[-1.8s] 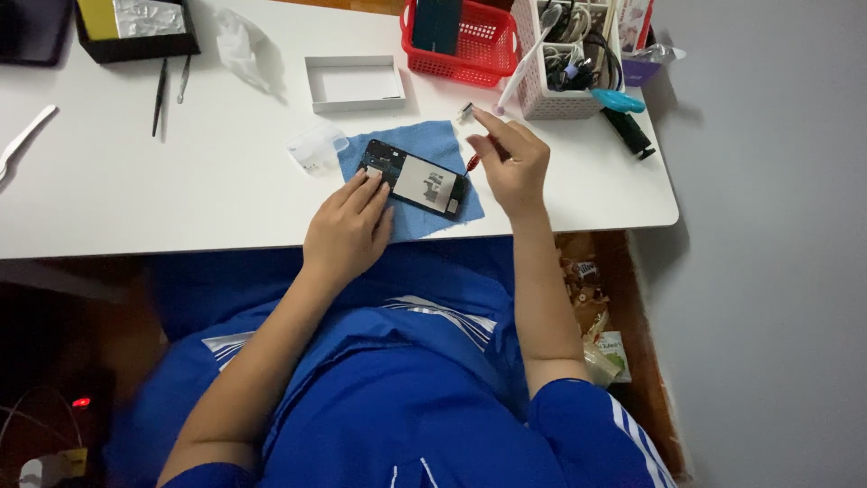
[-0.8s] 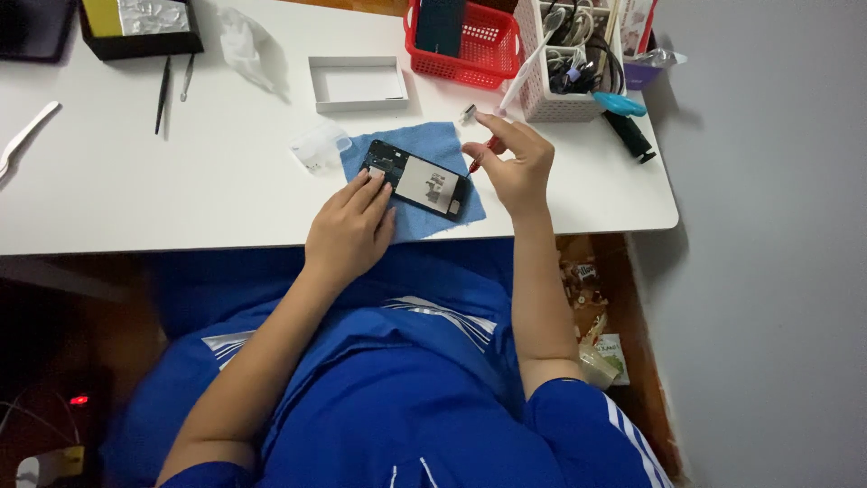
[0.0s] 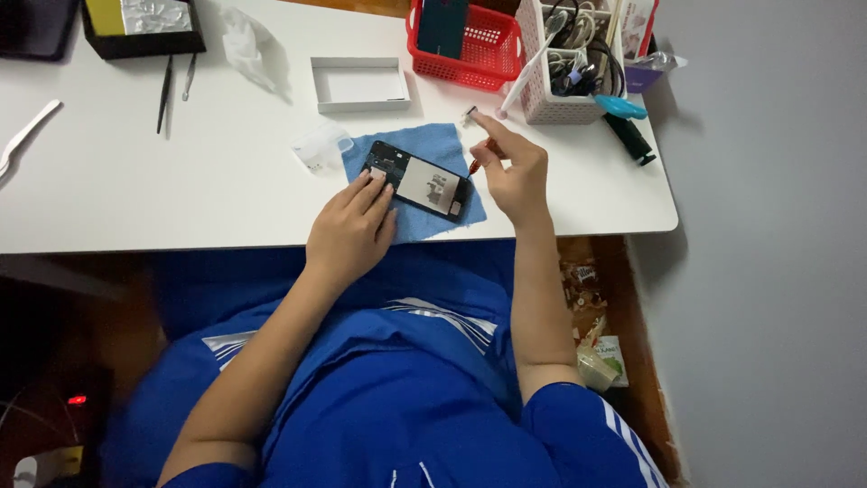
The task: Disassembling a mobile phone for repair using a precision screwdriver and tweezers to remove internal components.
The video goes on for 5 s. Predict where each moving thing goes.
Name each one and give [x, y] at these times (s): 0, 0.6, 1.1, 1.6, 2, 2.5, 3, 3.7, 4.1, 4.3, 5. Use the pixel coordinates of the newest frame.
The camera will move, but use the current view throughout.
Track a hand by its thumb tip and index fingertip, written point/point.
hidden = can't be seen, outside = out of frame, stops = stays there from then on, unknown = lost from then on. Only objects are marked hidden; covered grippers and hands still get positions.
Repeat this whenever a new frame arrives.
red precision screwdriver: [482, 155] [483, 154] [483, 154] [483, 154] [483, 157] [483, 154] [344, 138] [333, 143] [336, 144] [339, 142] [519, 186]
left hand: [393, 211]/[392, 187] [395, 211]/[394, 187] [394, 211]/[392, 188] [394, 210]/[393, 186] [393, 211]/[392, 187] [393, 212]/[392, 187] [396, 211]/[393, 192] [392, 216]/[383, 209] [392, 216]/[386, 206] [391, 216]/[387, 205] [394, 212]/[392, 188]
right hand: [471, 145]/[475, 116] [465, 142]/[476, 118] [468, 143]/[476, 112] [466, 144]/[475, 115] [472, 146]/[477, 117] [471, 146]/[474, 116] [332, 126]/[347, 95] [320, 132]/[333, 128] [322, 133]/[335, 130] [327, 131]/[341, 129] [528, 168]/[542, 177]

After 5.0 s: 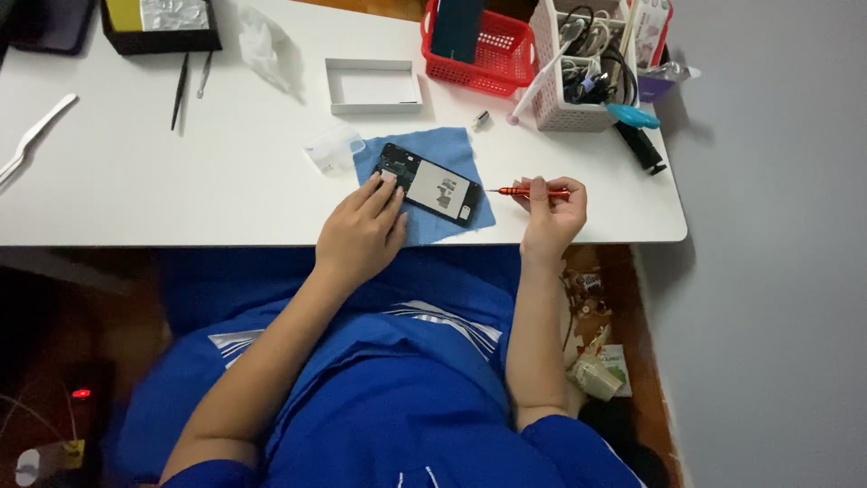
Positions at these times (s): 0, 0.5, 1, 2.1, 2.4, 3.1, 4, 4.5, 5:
red precision screwdriver: [530, 192] [524, 187] [522, 188] [522, 189] [524, 191] [522, 190] [499, 164] stops
right hand: [540, 174]/[553, 183] [534, 171]/[546, 179] [532, 172]/[544, 180] [529, 176]/[543, 177] [528, 176]/[545, 176] [527, 177]/[541, 178] [482, 144]/[500, 115] [484, 153]/[490, 126] [483, 153]/[492, 129]

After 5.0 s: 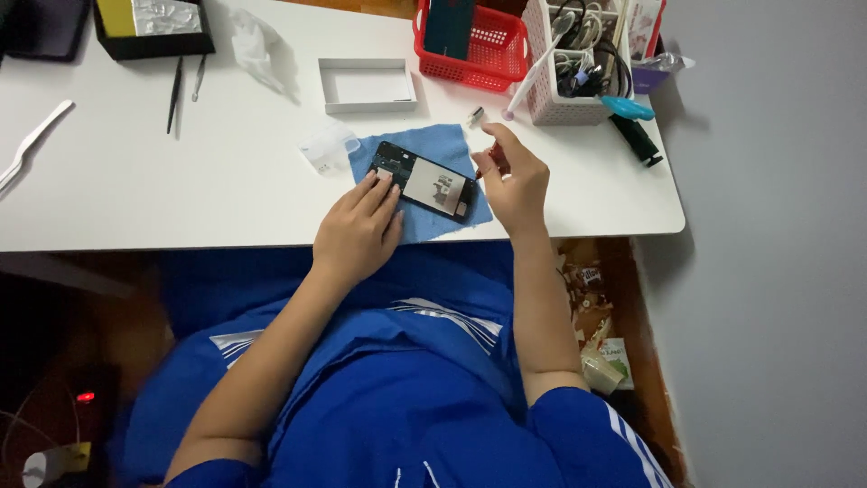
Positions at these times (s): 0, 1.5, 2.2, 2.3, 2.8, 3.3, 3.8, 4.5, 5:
right hand: [477, 149]/[485, 125] [468, 154]/[471, 126] [477, 152]/[472, 122] [478, 147]/[475, 121] [470, 151]/[483, 121] [470, 154]/[475, 127] [486, 147]/[501, 122] [467, 155]/[466, 124] [475, 148]/[484, 119]

